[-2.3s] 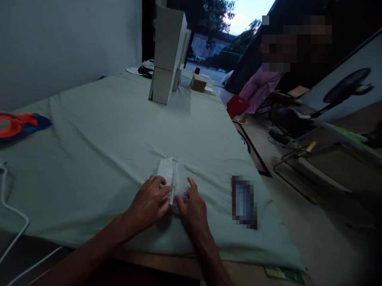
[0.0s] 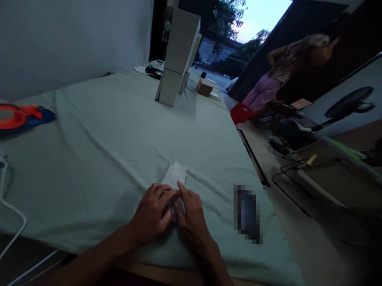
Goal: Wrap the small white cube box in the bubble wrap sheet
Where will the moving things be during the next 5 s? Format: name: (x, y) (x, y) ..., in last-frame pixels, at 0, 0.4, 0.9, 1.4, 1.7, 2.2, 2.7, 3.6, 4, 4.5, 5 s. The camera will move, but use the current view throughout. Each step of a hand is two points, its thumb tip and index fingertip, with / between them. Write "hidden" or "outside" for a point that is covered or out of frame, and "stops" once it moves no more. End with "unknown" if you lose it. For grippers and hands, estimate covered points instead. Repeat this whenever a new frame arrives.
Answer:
clear bubble wrap sheet: (174, 182) (173, 185) (171, 184) (174, 193) (170, 208) (170, 195) (169, 195) (168, 198) stops
left hand: (167, 206)/(180, 193) (168, 206)/(177, 200) (168, 207)/(178, 200) (166, 203)/(171, 194) (165, 205)/(166, 180) (168, 200)/(169, 185) (171, 202)/(166, 174) (168, 197)/(165, 174) (168, 197)/(166, 174) (171, 195)/(169, 174) (165, 194)/(165, 175)
right hand: (177, 201)/(175, 182) (188, 190)/(190, 181) (175, 181)/(175, 177) (178, 191)/(178, 192) (183, 220)/(174, 206) (177, 200)/(174, 200) (172, 200)/(174, 183) (174, 196)/(172, 188) (173, 191)/(171, 188) (175, 189)/(171, 194) (172, 207)/(170, 195)

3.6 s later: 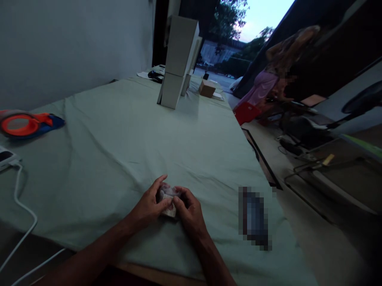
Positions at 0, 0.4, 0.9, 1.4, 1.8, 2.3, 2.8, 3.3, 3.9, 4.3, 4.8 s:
small white cube box: (169, 207) (169, 207) (171, 205) (168, 203) (169, 201) (172, 190) (173, 187) (175, 191) (175, 188) stops
clear bubble wrap sheet: (168, 199) (168, 199) (169, 199) (168, 200) (169, 199) (171, 187) (173, 185) (175, 189) (175, 185) stops
left hand: (169, 199)/(166, 176) (169, 199)/(167, 176) (172, 196)/(170, 176) (166, 196)/(166, 177) (166, 194)/(165, 176) (163, 196)/(170, 185) (165, 200)/(177, 189) (165, 201)/(176, 191) (167, 202)/(177, 191) (167, 203)/(177, 189) (167, 199)/(179, 188)
right hand: (175, 197)/(173, 190) (174, 193)/(172, 190) (176, 191)/(172, 196) (173, 209)/(171, 197) (172, 209)/(169, 199) (177, 195)/(174, 184) (176, 193)/(170, 183) (186, 194)/(184, 185) (192, 185)/(192, 178) (183, 174)/(181, 170) (179, 175)/(177, 178)

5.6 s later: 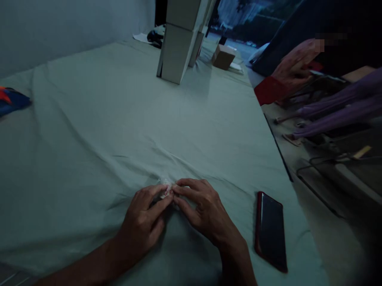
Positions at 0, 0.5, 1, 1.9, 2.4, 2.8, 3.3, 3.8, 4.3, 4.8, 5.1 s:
right hand: (176, 197)/(170, 192) (176, 201)/(171, 192) (186, 196)/(182, 183) (177, 196)/(170, 190) (181, 193)/(174, 186) (176, 195)/(170, 193) (177, 193)/(169, 191) (176, 194)/(169, 192) (185, 187)/(180, 186) (174, 206)/(173, 172) (174, 204)/(166, 173)

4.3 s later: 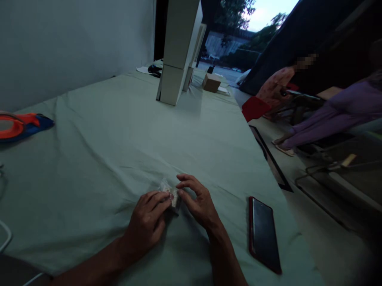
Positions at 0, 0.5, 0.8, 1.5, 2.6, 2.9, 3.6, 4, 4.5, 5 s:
small white cube box: (172, 198) (172, 198) (171, 198) (171, 197) (170, 198) (170, 198) (170, 198) (171, 195) (178, 185) (177, 186)
clear bubble wrap sheet: (169, 193) (170, 194) (169, 193) (169, 193) (167, 196) (167, 196) (167, 196) (168, 194) (174, 183) (173, 184)
left hand: (160, 212)/(174, 202) (160, 212)/(174, 200) (160, 212)/(174, 201) (161, 213)/(175, 201) (155, 206)/(158, 184) (157, 206)/(160, 185) (157, 205)/(160, 185) (157, 206)/(158, 184) (157, 206)/(159, 184) (158, 208)/(163, 187)
right hand: (182, 191)/(177, 189) (173, 209)/(171, 179) (173, 207)/(166, 179) (176, 205)/(174, 188) (188, 188)/(186, 174) (187, 189)/(185, 177) (171, 215)/(176, 174) (175, 206)/(174, 175) (177, 198)/(182, 170) (177, 196)/(182, 170)

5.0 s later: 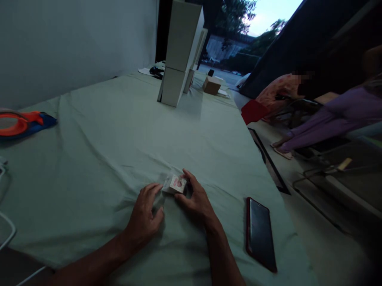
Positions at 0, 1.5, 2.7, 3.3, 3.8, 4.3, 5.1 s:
small white cube box: (177, 185) (169, 194) (170, 196) stops
clear bubble wrap sheet: (174, 183) (167, 192) stops
left hand: (158, 206)/(163, 186) (161, 201)/(166, 191) (161, 202)/(171, 195) stops
right hand: (177, 195)/(182, 170) (170, 202)/(174, 174) (179, 184)/(174, 183) (176, 182)/(173, 180) (177, 182)/(173, 184) (176, 184)/(172, 188) (173, 192)/(169, 193)

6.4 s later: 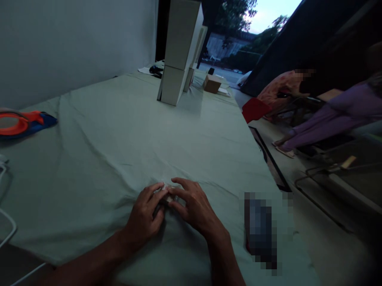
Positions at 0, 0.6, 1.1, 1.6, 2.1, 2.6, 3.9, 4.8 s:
right hand: (172, 201)/(167, 190) (171, 202)/(169, 195) (170, 203)/(168, 196) (169, 203)/(168, 196) (169, 203)/(168, 196) (169, 203)/(168, 195) (169, 203)/(167, 196) (179, 193)/(177, 179)

